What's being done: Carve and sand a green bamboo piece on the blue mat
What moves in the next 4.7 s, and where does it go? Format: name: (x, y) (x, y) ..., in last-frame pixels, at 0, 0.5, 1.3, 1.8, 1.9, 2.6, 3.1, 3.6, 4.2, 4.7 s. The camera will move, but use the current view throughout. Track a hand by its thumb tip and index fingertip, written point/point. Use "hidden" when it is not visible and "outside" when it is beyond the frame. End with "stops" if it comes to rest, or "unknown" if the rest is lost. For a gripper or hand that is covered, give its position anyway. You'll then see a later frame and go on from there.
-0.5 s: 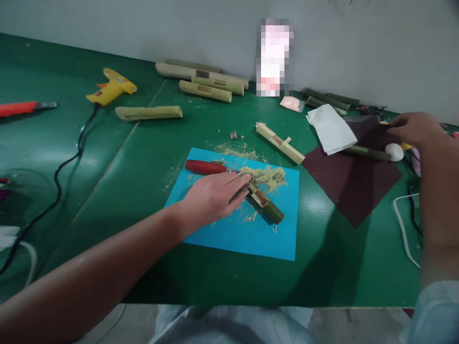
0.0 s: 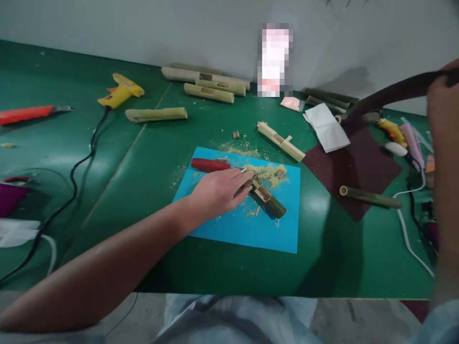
dark brown sandpaper sheet: (354, 146) (334, 173) stops
thin green bamboo tube: (370, 197) (370, 197) (345, 129) (335, 113) stops
left hand: (250, 187)/(254, 175) (250, 186)/(253, 175) (250, 186)/(254, 176) (250, 186)/(253, 175) (248, 184)/(253, 175) (245, 177)/(248, 173) (252, 187)/(258, 180) (252, 188)/(261, 181) (251, 188)/(260, 179) (248, 182)/(257, 173)

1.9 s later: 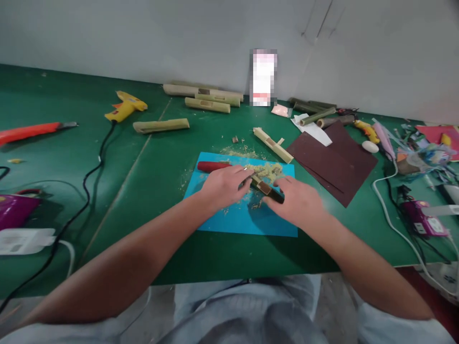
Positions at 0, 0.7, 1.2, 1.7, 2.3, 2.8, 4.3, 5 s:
small thin scraping blade: (245, 181) (243, 176) (254, 179) (253, 184) (250, 182) (245, 180) (241, 177) (253, 186)
left hand: (250, 180)/(253, 173) (247, 174)/(249, 171) (254, 182)/(258, 176) (254, 182)/(261, 177) (253, 183)/(260, 175) (250, 177)/(257, 169) (247, 174)/(254, 167) (259, 184)/(262, 175)

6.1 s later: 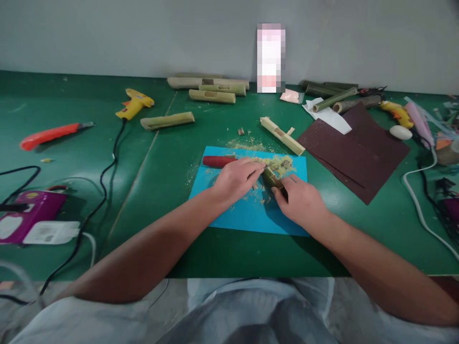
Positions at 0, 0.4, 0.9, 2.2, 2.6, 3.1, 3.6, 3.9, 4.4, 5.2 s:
small thin scraping blade: (257, 171) (259, 169) (268, 180) (266, 178) (269, 178) (265, 176) (258, 169) (264, 174) (267, 182) (257, 168)
left hand: (262, 169)/(266, 165) (266, 173)/(269, 171) (267, 176)/(271, 172) (265, 176)/(269, 172) (266, 177)/(270, 173) (265, 176)/(269, 171) (265, 176)/(268, 171) (266, 176)/(269, 172) (265, 176)/(268, 172) (262, 174)/(265, 172)

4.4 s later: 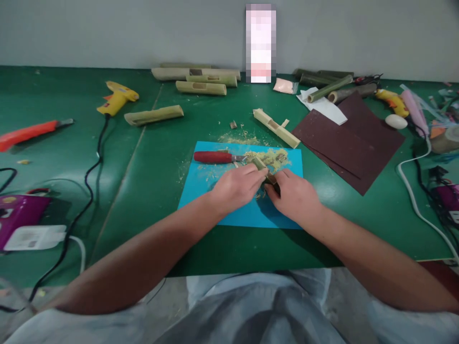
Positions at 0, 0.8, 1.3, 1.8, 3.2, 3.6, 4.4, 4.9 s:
small thin scraping blade: (262, 176) (251, 162) (253, 164) (260, 173) (253, 167) (262, 174) (255, 165) (267, 182)
left hand: (260, 170)/(263, 166) (257, 168)/(260, 166) (257, 169)/(261, 164) (258, 174)/(263, 168) (254, 168)/(260, 162) (259, 172)/(264, 167) (258, 174)/(264, 168) (265, 182)/(270, 177)
right hand: (269, 183)/(275, 184) (268, 184)/(275, 184) (269, 184)/(276, 185) (269, 183)/(275, 185) (269, 187)/(277, 185) (270, 189)/(279, 189) (271, 189)/(279, 187) (275, 190)/(284, 192)

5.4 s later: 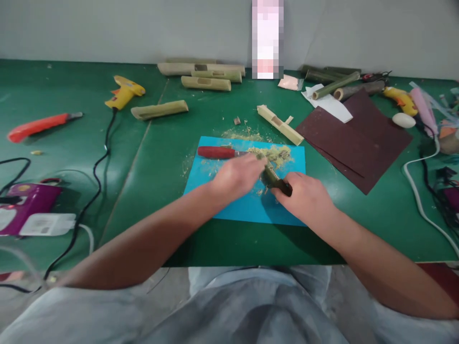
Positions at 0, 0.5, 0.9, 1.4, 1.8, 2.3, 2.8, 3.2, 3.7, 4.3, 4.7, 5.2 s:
small thin scraping blade: (261, 164) (255, 161) (262, 172) (265, 174) (254, 160) (254, 163) (254, 163) (268, 184) (267, 182) (256, 160) (266, 181) (266, 182)
left hand: (263, 176)/(269, 169) (261, 171)/(267, 165) (260, 170)/(265, 164) (260, 171)/(266, 167) (261, 170)/(265, 166) (260, 170)/(266, 165) (258, 166)/(263, 162) (263, 177)/(269, 172) (263, 178)/(269, 172) (262, 173)/(266, 168) (263, 178)/(270, 172) (263, 179)/(270, 172)

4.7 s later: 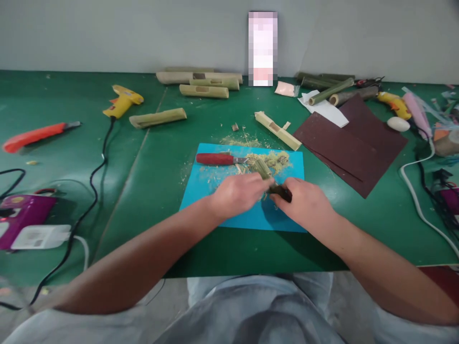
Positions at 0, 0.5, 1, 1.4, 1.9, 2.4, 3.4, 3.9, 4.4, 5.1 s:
small thin scraping blade: (266, 184) (266, 186) (263, 179) (250, 163) (245, 164) (251, 173) (254, 165) (255, 165) (258, 164) (262, 173)
left hand: (263, 181)/(270, 175) (263, 182)/(270, 175) (262, 182)/(270, 175) (253, 162)/(261, 159) (253, 164)/(256, 152) (259, 172)/(263, 168) (262, 176)/(266, 176) stops

